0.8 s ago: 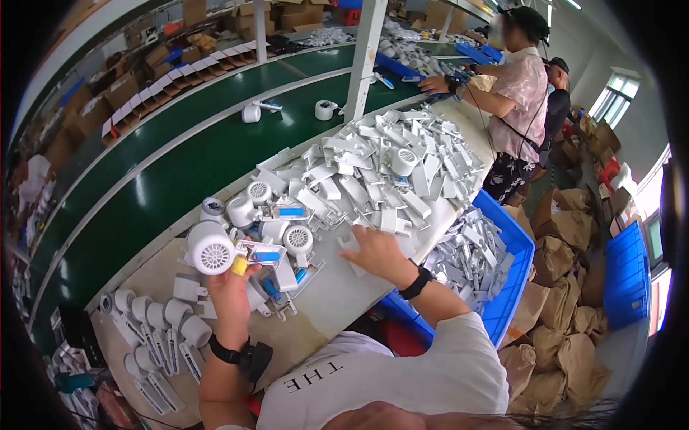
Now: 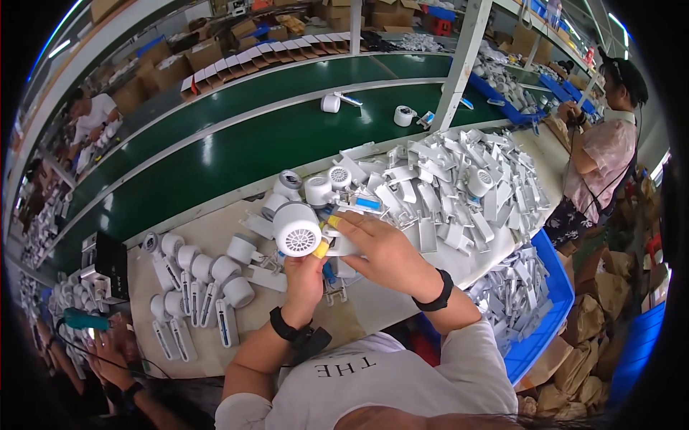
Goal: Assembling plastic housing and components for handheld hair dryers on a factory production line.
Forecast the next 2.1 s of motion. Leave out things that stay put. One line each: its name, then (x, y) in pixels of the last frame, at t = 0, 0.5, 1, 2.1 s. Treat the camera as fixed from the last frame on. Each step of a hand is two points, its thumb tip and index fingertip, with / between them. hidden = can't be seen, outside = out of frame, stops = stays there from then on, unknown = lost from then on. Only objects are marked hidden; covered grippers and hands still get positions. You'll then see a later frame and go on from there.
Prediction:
white hair dryer body with round grille: (304, 233) (285, 241) (259, 242) (268, 238)
white plastic handle cover: (343, 244) (325, 248) (317, 250) (316, 251)
left hand: (318, 244)/(316, 229) (310, 245)/(303, 227) (289, 248)/(284, 227) (289, 246)/(297, 221)
right hand: (350, 257)/(340, 220) (332, 259)/(325, 221) (332, 263)/(331, 256) (326, 262)/(324, 251)

